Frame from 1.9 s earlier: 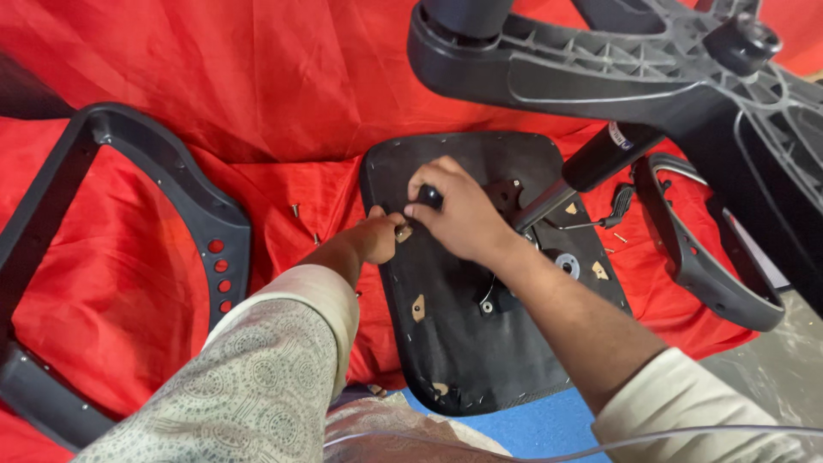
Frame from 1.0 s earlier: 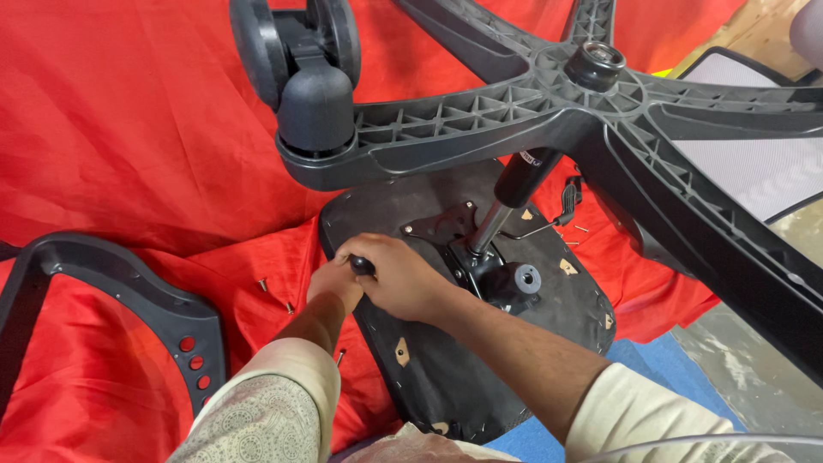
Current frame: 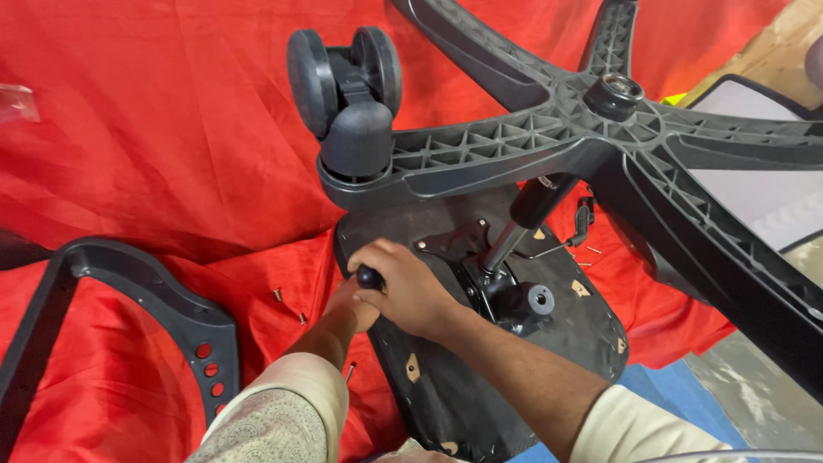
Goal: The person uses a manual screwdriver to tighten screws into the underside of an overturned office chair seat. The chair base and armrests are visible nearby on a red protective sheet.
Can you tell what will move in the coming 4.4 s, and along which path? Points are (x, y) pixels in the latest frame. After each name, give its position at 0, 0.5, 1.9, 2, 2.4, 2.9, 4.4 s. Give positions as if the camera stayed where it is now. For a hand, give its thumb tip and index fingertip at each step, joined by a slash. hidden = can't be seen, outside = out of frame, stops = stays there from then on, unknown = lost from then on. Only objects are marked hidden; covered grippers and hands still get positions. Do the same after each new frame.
black-handled screwdriver: (368, 279) (371, 276) (373, 249) (371, 253) (380, 252) (385, 247) (375, 251)
left hand: (384, 289)/(382, 276) (380, 289)/(377, 285) (380, 280)/(373, 272) (378, 275)/(377, 253) (384, 269)/(385, 258) (380, 272)/(384, 266) (384, 280)/(382, 271)
right hand: (356, 296)/(353, 269) (353, 288)/(359, 272) (370, 265)/(359, 232) (371, 263)/(356, 241) (379, 272)/(364, 235) (383, 263)/(369, 233) (368, 271)/(356, 230)

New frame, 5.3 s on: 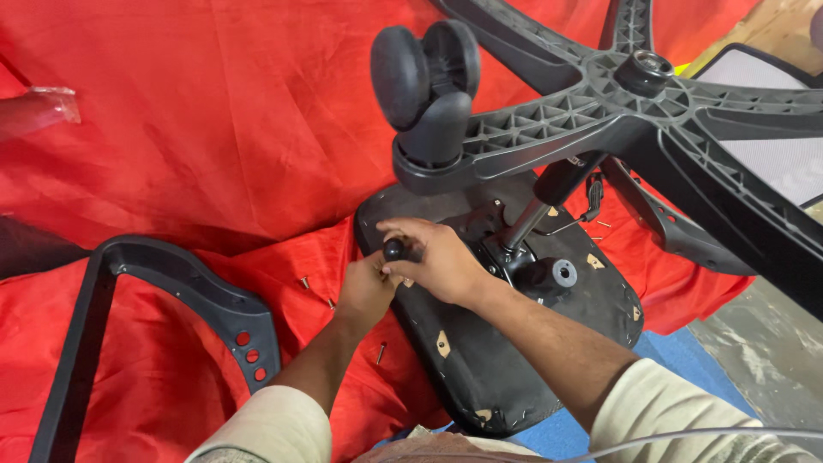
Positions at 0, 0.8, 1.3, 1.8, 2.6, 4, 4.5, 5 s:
black-handled screwdriver: (395, 253) (398, 251) (407, 258) (408, 260) (414, 257) (388, 266) (399, 266) (393, 274)
left hand: (403, 268)/(403, 269) (378, 292)/(391, 266) (379, 299)/(392, 272) (386, 292)/(384, 268) (388, 289)/(386, 271) (381, 298)/(382, 293) (367, 308)/(370, 303) (381, 301)/(387, 291)
right hand: (390, 270)/(382, 229) (401, 264)/(379, 238) (397, 276)/(388, 245) (402, 276)/(399, 248) (399, 275)/(393, 245) (378, 280)/(375, 263) (390, 276)/(379, 256) (389, 289)/(364, 265)

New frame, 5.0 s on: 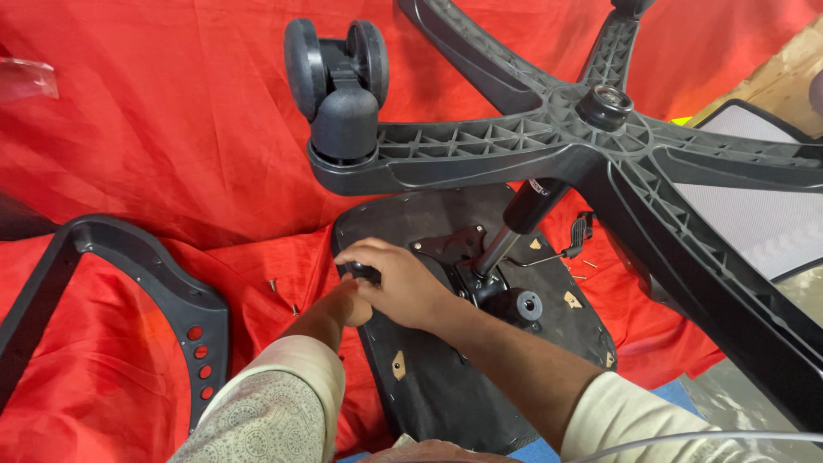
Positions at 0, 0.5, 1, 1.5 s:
black-handled screwdriver: (363, 273) (362, 264) (358, 265) (355, 254)
right hand: (357, 287)/(334, 260) (365, 278)/(346, 240) (353, 275)/(346, 257) (347, 278)/(345, 247)

